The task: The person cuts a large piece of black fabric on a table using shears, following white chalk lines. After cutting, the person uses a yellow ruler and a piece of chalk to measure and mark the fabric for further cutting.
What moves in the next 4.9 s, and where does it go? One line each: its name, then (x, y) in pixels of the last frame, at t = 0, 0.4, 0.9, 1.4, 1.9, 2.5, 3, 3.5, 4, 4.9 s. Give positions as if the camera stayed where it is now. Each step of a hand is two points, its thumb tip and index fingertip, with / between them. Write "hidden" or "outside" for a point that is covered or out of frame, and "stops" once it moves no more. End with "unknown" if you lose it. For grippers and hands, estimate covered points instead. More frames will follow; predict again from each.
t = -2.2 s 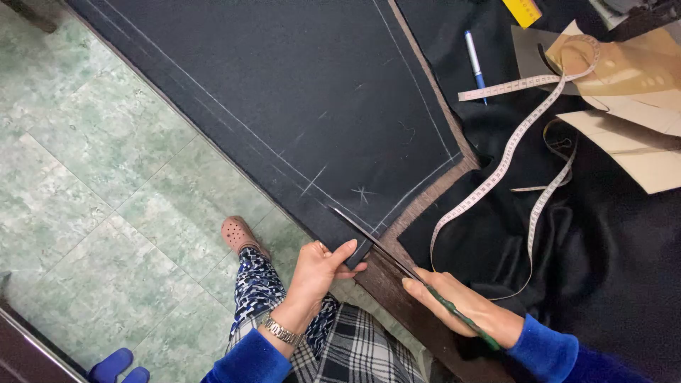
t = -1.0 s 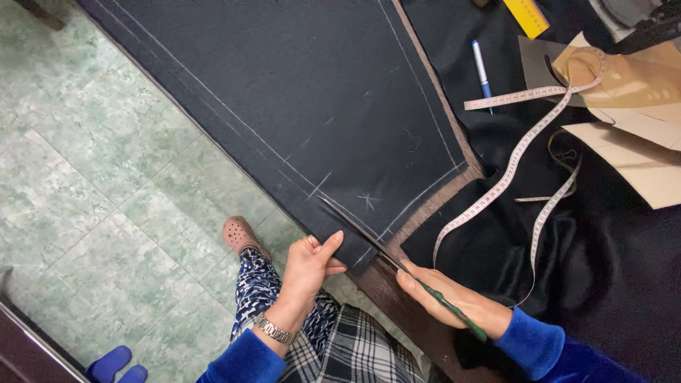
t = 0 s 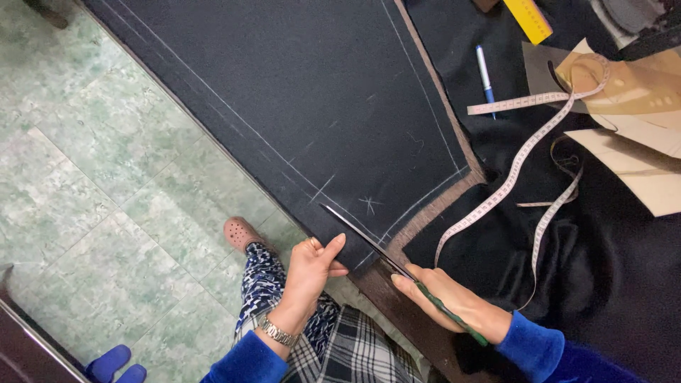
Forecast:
green-handled tailor's shears: (403, 272) (407, 271) (389, 256) (389, 257) (382, 248) (376, 242) (378, 244) (365, 232) (360, 230) (344, 217)
black fabric with chalk lines: (313, 106) (302, 97) (297, 94) (297, 94) (295, 95) (291, 93) (285, 87) (281, 88) stops
left hand: (342, 237)/(324, 256) (321, 217)/(297, 238) (323, 219)/(295, 238) (322, 221)/(294, 238) (324, 220)/(298, 237) (324, 219)/(297, 236) (289, 192)/(285, 214) (290, 194)/(280, 215) (291, 194)/(280, 215) (295, 197)/(290, 210)
right hand: (395, 278)/(411, 294) (403, 284)/(405, 293) (386, 261)/(367, 247) (382, 264)/(397, 281) (372, 254)/(384, 272) (366, 246)/(385, 264) (365, 251)/(382, 265) (357, 241)/(364, 227) (351, 234)/(370, 252) (334, 219)/(357, 238)

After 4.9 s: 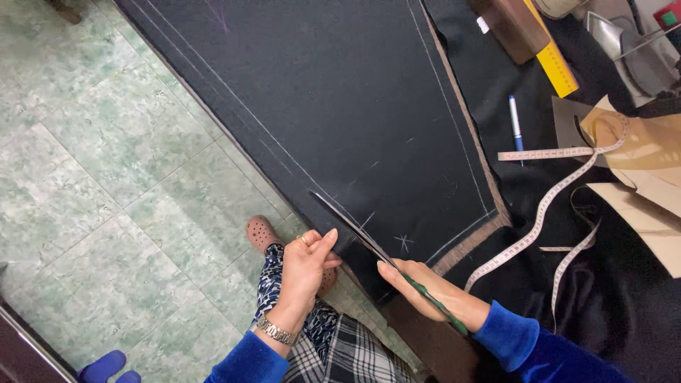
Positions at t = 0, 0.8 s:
left hand: (334, 233)/(329, 246) (305, 202)/(300, 217)
right hand: (380, 264)/(400, 283) (369, 259)/(368, 274)

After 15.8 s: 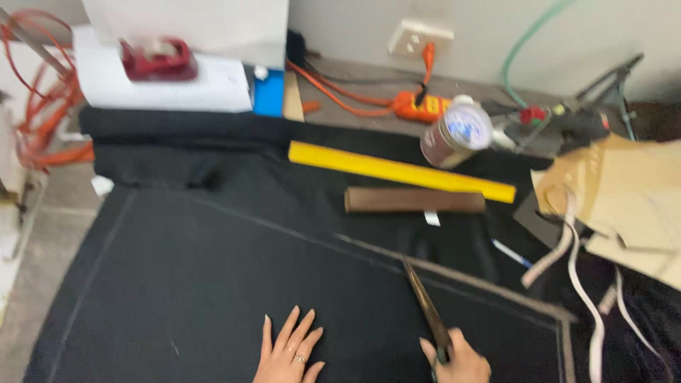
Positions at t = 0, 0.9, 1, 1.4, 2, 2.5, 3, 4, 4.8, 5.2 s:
green-handled tailor's shears: (437, 330) outside outside outside outside outside outside outside outside outside
black fabric with chalk lines: (255, 287) (255, 287) (255, 287) (255, 287) (255, 287) (255, 287) (255, 287) (304, 292) (311, 290) (311, 290)
left hand: (324, 362)/(322, 329) outside outside outside outside outside outside outside outside outside
right hand: (421, 342)/(445, 347) outside outside outside outside outside outside outside outside outside

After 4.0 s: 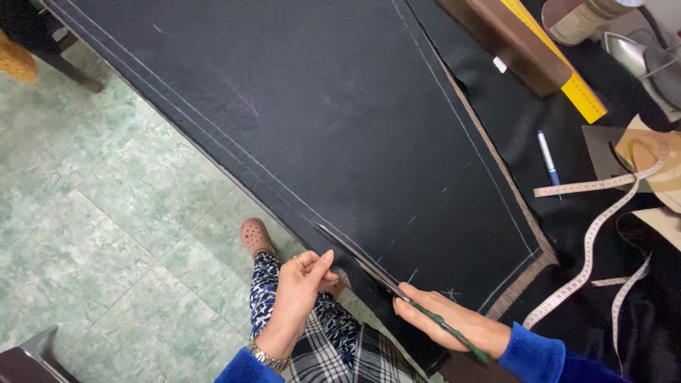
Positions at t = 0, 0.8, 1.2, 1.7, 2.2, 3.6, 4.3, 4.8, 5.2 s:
green-handled tailor's shears: (402, 295) (400, 292) (397, 289) (383, 276) (381, 276) (369, 265) (354, 254) (355, 256) (344, 245)
black fabric with chalk lines: (323, 128) (329, 131) (330, 130) (333, 135) (334, 135) (340, 139) (344, 141) stops
left hand: (330, 254)/(326, 271) (331, 254)/(325, 273) (331, 252)/(323, 273) (333, 253)/(321, 276) (332, 253)/(319, 276) (298, 221)/(299, 237) (299, 221)/(300, 236) (278, 208)/(286, 223) (270, 193)/(271, 207)
right hand: (401, 311)/(400, 285) (391, 298)/(406, 315) (387, 294)/(402, 314) (376, 284)/(383, 301) (370, 281)/(390, 304) (357, 267)/(381, 286) (343, 254)/(361, 275) (342, 263)/(363, 278) (335, 249)/(351, 269)

